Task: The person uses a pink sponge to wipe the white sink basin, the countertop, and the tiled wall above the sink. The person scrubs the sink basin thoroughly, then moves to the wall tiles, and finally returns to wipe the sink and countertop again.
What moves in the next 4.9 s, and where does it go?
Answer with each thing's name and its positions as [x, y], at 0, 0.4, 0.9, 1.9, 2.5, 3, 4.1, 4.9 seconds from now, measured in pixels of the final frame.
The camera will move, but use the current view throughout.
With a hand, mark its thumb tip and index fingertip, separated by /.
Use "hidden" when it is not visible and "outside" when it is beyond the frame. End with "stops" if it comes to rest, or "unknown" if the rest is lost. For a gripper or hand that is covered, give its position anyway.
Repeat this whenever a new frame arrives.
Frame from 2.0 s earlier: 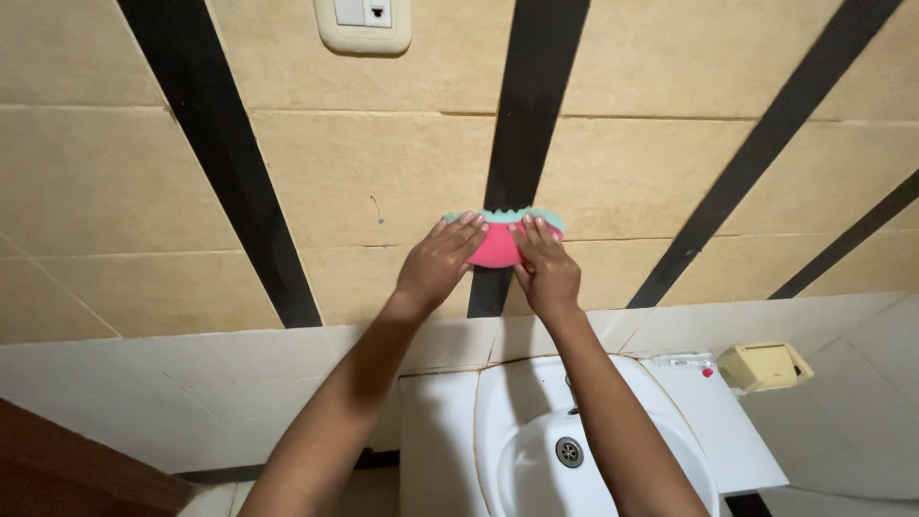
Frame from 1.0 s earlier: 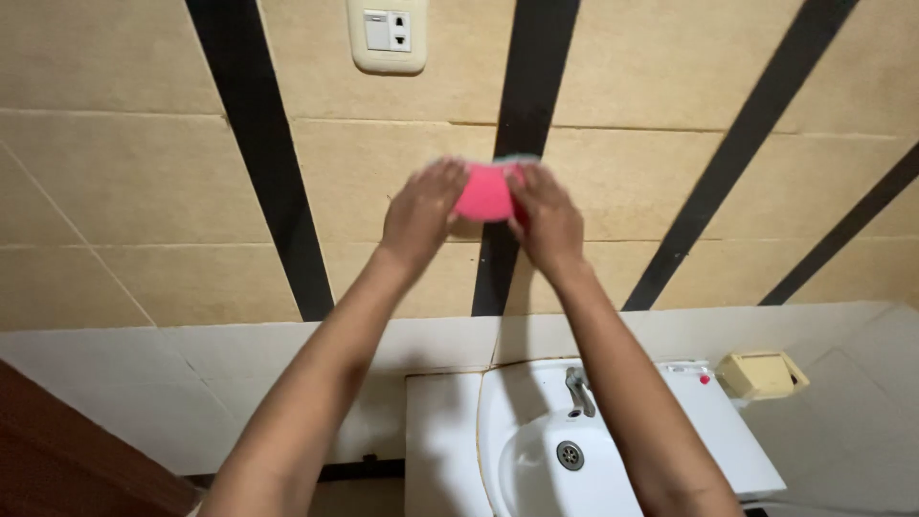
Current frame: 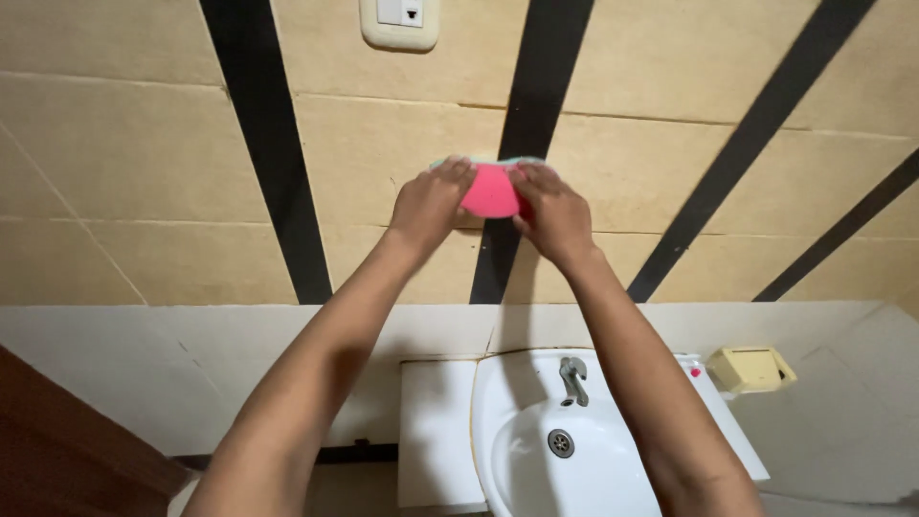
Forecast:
pink and green sponge: [491, 188] [538, 143] [543, 187] [522, 189] [502, 270] [438, 374] [602, 241] [661, 277]
left hand: [461, 209]/[475, 168] [505, 170]/[522, 120] [510, 215]/[531, 165] [491, 212]/[507, 165] [477, 289]/[487, 253] [416, 392]/[423, 361] [571, 264]/[586, 221] [627, 302]/[651, 263]
right hand: [517, 220]/[512, 175] [558, 176]/[555, 124] [557, 217]/[561, 165] [543, 228]/[539, 176] [517, 290]/[514, 255] [462, 390]/[451, 361] [623, 267]/[625, 227] [678, 302]/[681, 264]

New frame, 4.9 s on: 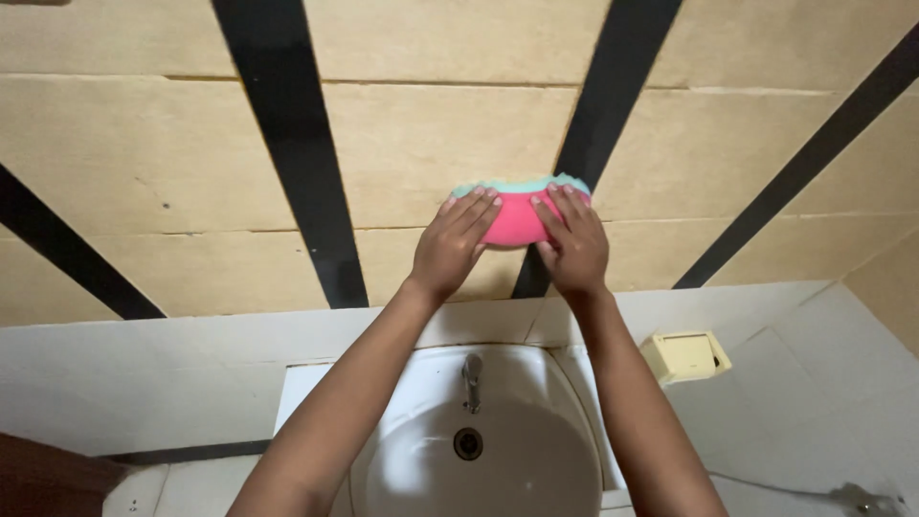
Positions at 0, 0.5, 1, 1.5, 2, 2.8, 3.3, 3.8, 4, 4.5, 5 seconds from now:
pink and green sponge: [517, 214] [503, 273] [484, 327] [574, 129] [568, 184] [478, 337] [398, 232] [337, 276] [331, 216] [381, 275] [438, 266]
left hand: [485, 241]/[500, 199] [475, 288]/[489, 260] [455, 335]/[472, 311] [536, 168]/[554, 106] [533, 220]/[551, 171] [449, 342]/[471, 318] [361, 263]/[359, 211] [305, 302]/[300, 255] [304, 256]/[285, 195] [354, 305]/[350, 260] [405, 295]/[410, 252]
right hand: [541, 239]/[534, 199] [523, 289]/[520, 258] [507, 338]/[502, 318] [603, 168]/[605, 107] [588, 213]/[585, 165] [494, 354]/[496, 330] [440, 258]/[425, 213] [378, 299]/[352, 261] [391, 245]/[354, 192] [416, 297]/[391, 264] [469, 294]/[457, 251]

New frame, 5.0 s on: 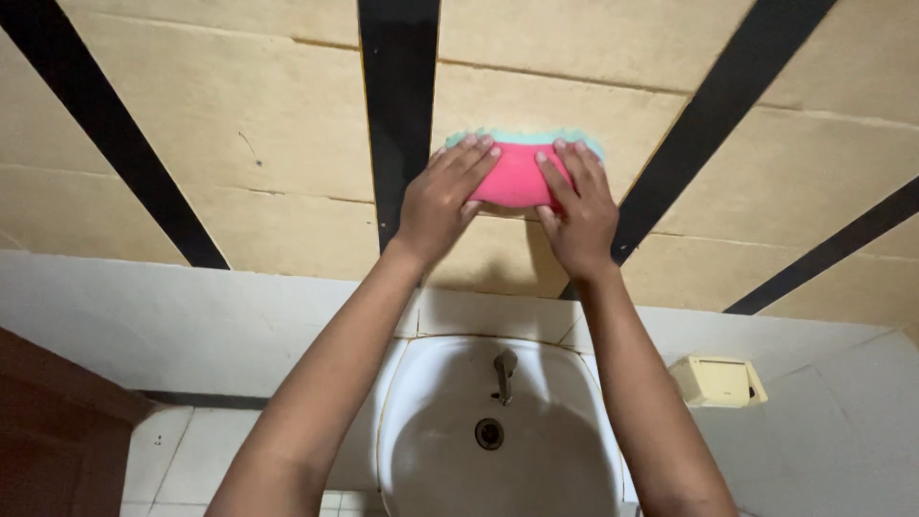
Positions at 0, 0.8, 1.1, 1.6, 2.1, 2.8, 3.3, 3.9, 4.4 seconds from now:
pink and green sponge: [518, 169] [509, 197] [530, 157] [539, 116] [545, 123] [557, 90] [559, 115] [518, 206] [517, 147]
left hand: [484, 197]/[499, 149] [474, 223]/[489, 175] [490, 182]/[511, 128] [502, 149]/[518, 85] [510, 147]/[530, 95] [519, 122]/[536, 61] [525, 143]/[541, 83] [485, 234]/[501, 185] [480, 178]/[495, 116]
right hand: [539, 205]/[539, 154] [535, 227]/[535, 184] [553, 193]/[555, 140] [565, 155]/[567, 92] [568, 161]/[571, 101] [584, 123]/[585, 62] [583, 147]/[587, 87] [536, 236]/[535, 190] [545, 189]/[542, 124]

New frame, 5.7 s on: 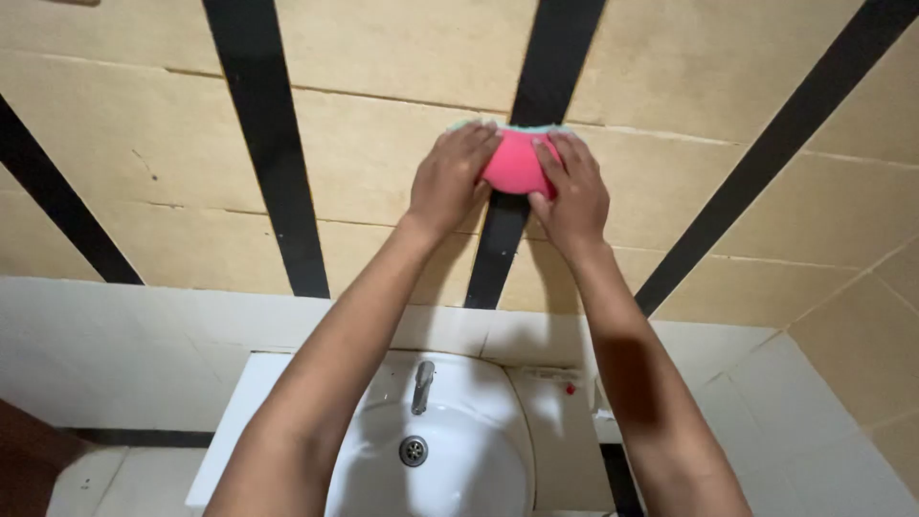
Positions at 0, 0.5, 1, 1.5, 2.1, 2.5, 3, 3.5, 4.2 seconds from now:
pink and green sponge: [517, 159] [535, 182] [514, 256] [491, 330] [564, 232] [639, 170] [635, 186] stops
left hand: [487, 178]/[499, 133] [500, 205]/[517, 160] [484, 270]/[499, 238] [460, 343]/[477, 316] [533, 249]/[550, 211] [602, 194]/[627, 142] [598, 216]/[625, 161] [614, 225]/[625, 172] [614, 213]/[611, 167]
right hand: [538, 196]/[538, 143] [552, 210]/[552, 163] [529, 284]/[528, 243] [506, 351]/[505, 324] [584, 263]/[588, 222] [653, 212]/[663, 153] [637, 225]/[659, 165] [631, 224]/[657, 176] [643, 225]/[663, 170]

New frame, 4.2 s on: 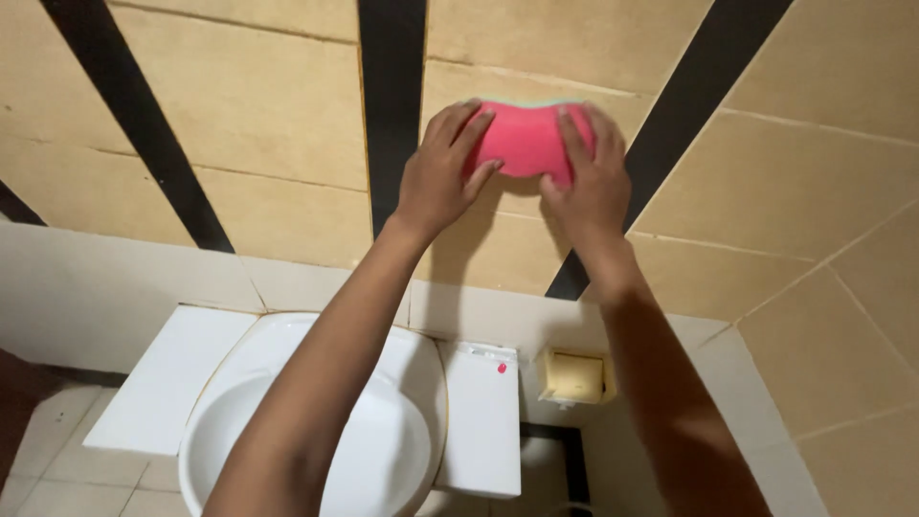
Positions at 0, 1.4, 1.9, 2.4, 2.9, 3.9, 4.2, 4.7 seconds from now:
pink and green sponge: [524, 139] [603, 200] [655, 173] [609, 240] [581, 296] [616, 272] [713, 132] [667, 215]
left hand: [499, 162]/[490, 110] [576, 219]/[576, 186] [622, 191]/[636, 159] [581, 256]/[591, 232] [558, 304]/[567, 285] [584, 282]/[593, 262] [668, 155]/[686, 114] [627, 230]/[647, 203]
right hand: [544, 180]/[554, 117] [622, 234]/[628, 191] [665, 211]/[683, 164] [620, 267]/[631, 232] [591, 320]/[597, 289] [623, 299]/[639, 260] [705, 180]/[749, 111] [666, 247]/[692, 195]

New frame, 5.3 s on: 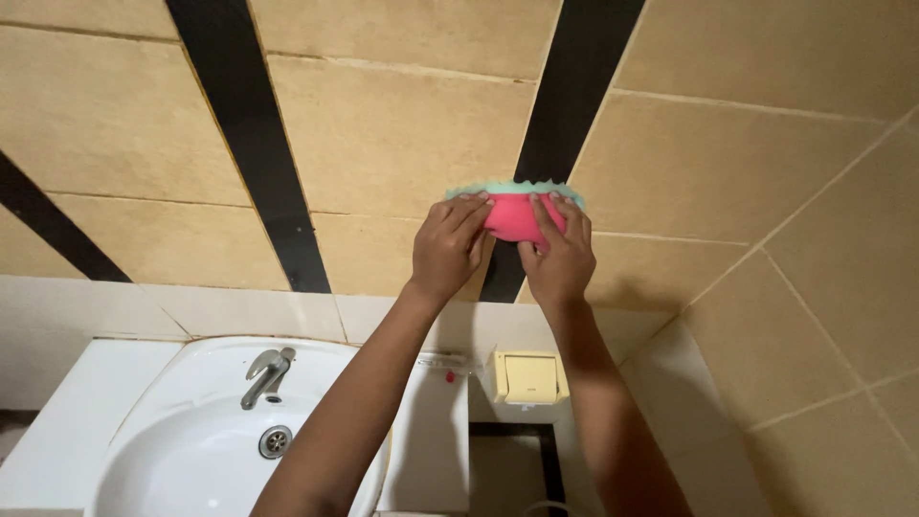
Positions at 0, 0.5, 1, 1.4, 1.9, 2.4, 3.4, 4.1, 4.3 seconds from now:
pink and green sponge: [513, 211] [490, 265] [476, 307] [485, 322] [663, 98] [643, 187] [552, 301] [526, 195] [502, 255]
left hand: [483, 225]/[492, 202] [463, 280]/[469, 259] [450, 320]/[456, 301] [458, 331]/[464, 313] [622, 127]/[637, 82] [610, 212]/[629, 179] [521, 313]/[537, 295] [491, 220]/[503, 187] [473, 272]/[482, 244]
right hand: [526, 240]/[532, 196] [507, 289]/[506, 250] [494, 329]/[489, 293] [503, 345]/[499, 309] [686, 138]/[704, 67] [654, 218]/[667, 168] [560, 324]/[567, 287] [536, 223]/[545, 172] [511, 277]/[513, 239]

